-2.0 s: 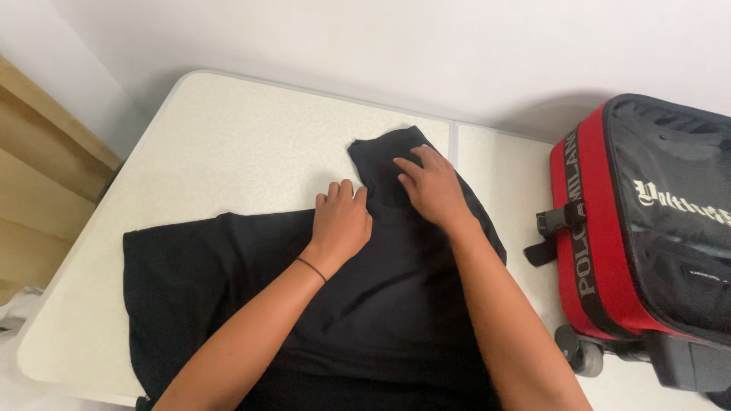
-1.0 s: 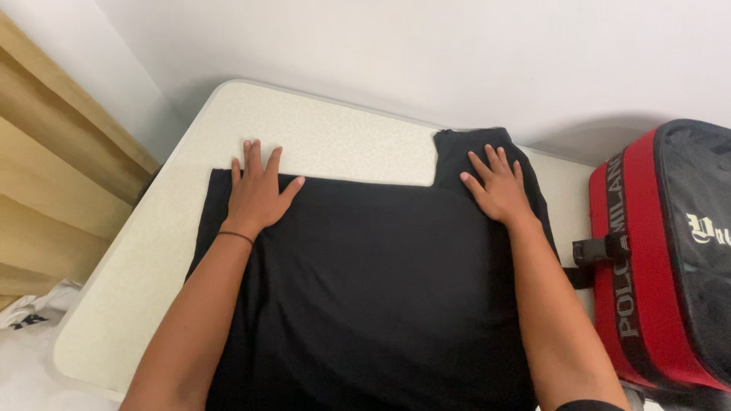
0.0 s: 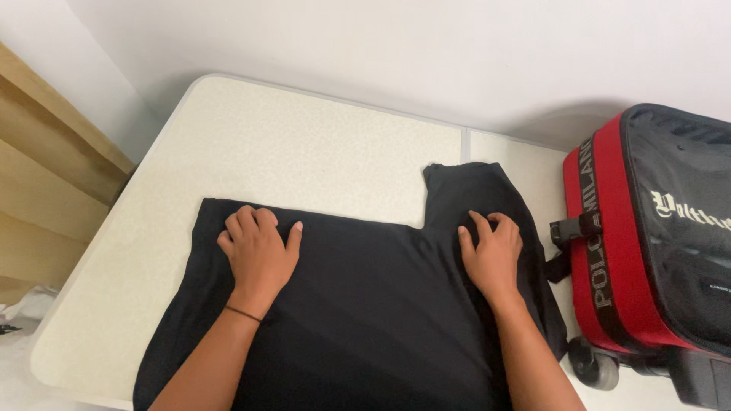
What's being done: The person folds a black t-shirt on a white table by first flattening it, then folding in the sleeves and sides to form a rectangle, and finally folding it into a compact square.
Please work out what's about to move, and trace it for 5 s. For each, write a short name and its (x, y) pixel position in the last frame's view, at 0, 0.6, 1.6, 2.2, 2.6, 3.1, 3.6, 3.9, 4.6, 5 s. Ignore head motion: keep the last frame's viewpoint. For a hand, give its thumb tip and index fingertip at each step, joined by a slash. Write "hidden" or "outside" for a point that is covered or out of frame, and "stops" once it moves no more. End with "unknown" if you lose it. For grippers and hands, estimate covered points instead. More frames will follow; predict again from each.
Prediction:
black t-shirt: (360, 337) (345, 289) (343, 301) (341, 299) (337, 297) (333, 298) (336, 291) stops
left hand: (297, 227)/(272, 226) (283, 168)/(257, 173) (413, 206)/(407, 184) (426, 200)/(421, 170) (437, 193)/(446, 171) (477, 223)/(479, 199) (458, 205)/(458, 177) (456, 208)/(454, 182) (465, 225)/(465, 202) (465, 225)/(465, 202)
right hand: (462, 230)/(474, 213) (446, 163)/(455, 145) (475, 191)/(483, 176) (465, 207)/(486, 185) (500, 189)/(499, 183) (519, 245)/(519, 221) (490, 213)/(502, 197) (496, 216)/(510, 204) (505, 195)/(508, 196) (492, 206)/(507, 229)

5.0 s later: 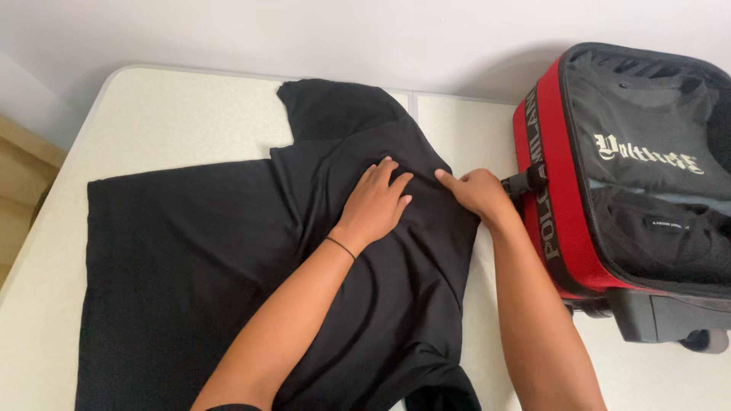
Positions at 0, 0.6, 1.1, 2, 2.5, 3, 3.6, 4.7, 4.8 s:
black t-shirt: (288, 283) (289, 283) (293, 286) (299, 293) (299, 315) (305, 302) (300, 295) (280, 289) (279, 287)
left hand: (409, 197)/(408, 174) (408, 195)/(406, 173) (404, 187)/(404, 166) (255, 204)/(230, 179) (271, 218)/(251, 196) (243, 191)/(222, 168) (174, 192)/(154, 171) (349, 173)/(345, 160) (344, 172)/(341, 158)
right hand: (439, 174)/(459, 196) (467, 184)/(448, 193) (440, 190)/(460, 183) (398, 200)/(408, 178) (408, 213)/(425, 191) (390, 171)/(402, 144) (395, 157)/(410, 128) (397, 145)/(405, 119) (399, 143)/(407, 118)

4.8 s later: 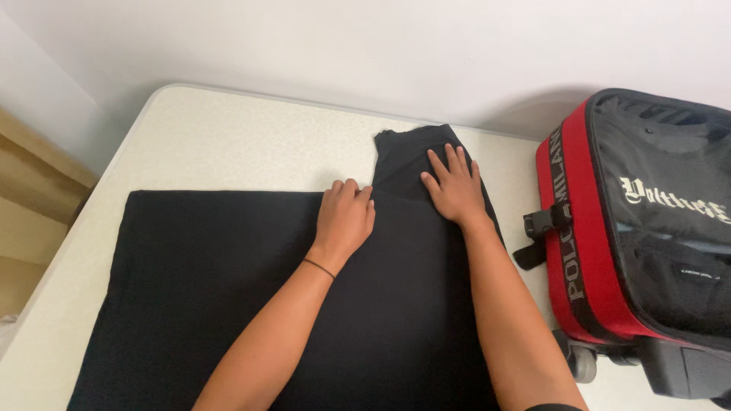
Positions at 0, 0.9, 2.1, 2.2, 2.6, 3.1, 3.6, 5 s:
black t-shirt: (299, 311) (306, 308) (309, 321) (310, 322) (309, 324) (309, 320) (309, 318) (331, 311)
left hand: (373, 201)/(370, 187) (370, 201)/(372, 189) (378, 196)/(374, 192) (388, 195)/(373, 190) (391, 221)/(376, 225) (389, 224)/(375, 199) (387, 220)/(390, 200) (295, 215)/(251, 182)
right hand: (425, 175)/(433, 150) (417, 150)/(414, 129) (426, 263)/(405, 249) (422, 267)/(406, 251) (423, 239)/(423, 232) (404, 270)/(417, 229) (420, 228)/(431, 207) (418, 214)/(430, 183)

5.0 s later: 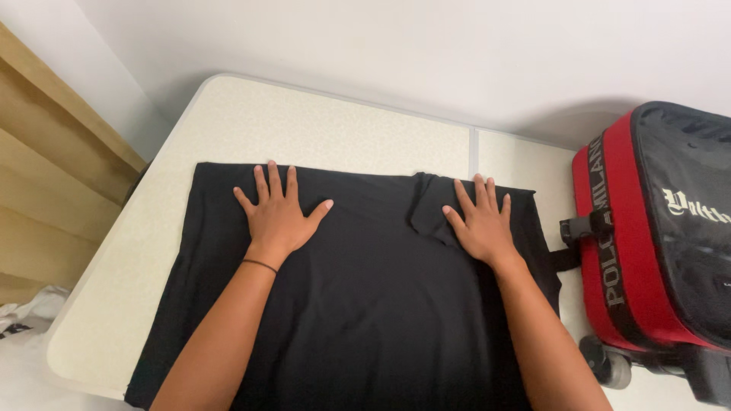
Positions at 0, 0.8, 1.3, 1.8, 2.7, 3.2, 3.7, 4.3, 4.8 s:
black t-shirt: (356, 299) (368, 237) (364, 222) (367, 224) (366, 280) (363, 282) (366, 275) (359, 275) (337, 271)
left hand: (328, 204)/(288, 169) (306, 128)/(282, 104) (265, 106)/(252, 85) (242, 97)/(248, 85) (229, 175)/(222, 171) (214, 184)/(226, 185) (302, 181)/(277, 151) (285, 180)/(248, 149) (262, 172)/(224, 141)
right hand: (446, 211)/(458, 183) (452, 150)/(465, 125) (448, 130)/(461, 106) (485, 127)/(485, 107) (508, 198)/(510, 196) (520, 206)/(510, 208) (436, 191)/(433, 169) (469, 189)/(506, 165) (464, 213)/(461, 181)

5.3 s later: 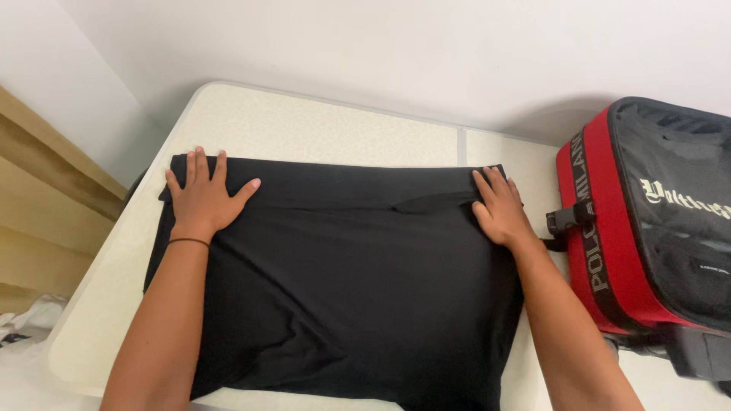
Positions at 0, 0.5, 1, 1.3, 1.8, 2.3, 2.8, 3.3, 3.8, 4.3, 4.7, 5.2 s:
black t-shirt: (337, 276) (337, 275) (348, 269) (346, 261) (347, 260) (347, 269) (347, 271) (343, 272) (344, 275) stops
left hand: (258, 184)/(220, 153) (266, 176)/(227, 154) (277, 174)/(235, 150) (277, 162)/(232, 138) (277, 170)/(240, 148) (279, 184)/(246, 160) (274, 191)/(254, 165) (269, 203)/(265, 180) (228, 196)/(231, 191) (216, 178)/(223, 179) (206, 183)/(212, 193) (215, 179)/(217, 182)
right hand: (477, 204)/(478, 171) (474, 162)/(475, 157) (459, 175)/(467, 159) (449, 161)/(462, 148) (448, 159)/(467, 151) (444, 179)/(458, 158) (452, 194)/(446, 170) (440, 202)/(435, 185) (480, 195)/(467, 185) (492, 177)/(480, 181) (494, 177)/(484, 182) (481, 181)/(484, 183)

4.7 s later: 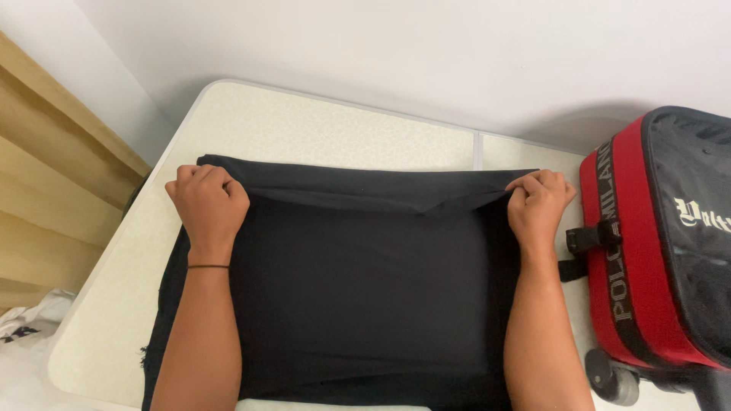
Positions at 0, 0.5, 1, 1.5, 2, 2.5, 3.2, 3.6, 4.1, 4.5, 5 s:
black t-shirt: (361, 285) (363, 284) (357, 281) (361, 282) (361, 285) (357, 290) (370, 224) (373, 202) (369, 198) (367, 202) (366, 209)
left hand: (223, 182)/(229, 192) (232, 178)/(234, 181) (304, 197)/(282, 163) (343, 210)/(326, 171) (296, 196)/(273, 163) (296, 195)/(268, 164) (327, 152)/(300, 123) (322, 130)/(300, 105) (286, 191)/(262, 162) (229, 215)/(196, 210) (204, 227)/(187, 235)
right hand: (522, 186)/(511, 190) (508, 189)/(510, 192) (424, 196)/(422, 175) (382, 206)/(384, 178) (456, 198)/(473, 171) (464, 204)/(483, 179) (444, 158)/(455, 134) (443, 140)/(454, 118) (337, 215)/(332, 184) (281, 245)/(276, 208) (288, 262)/(285, 222)

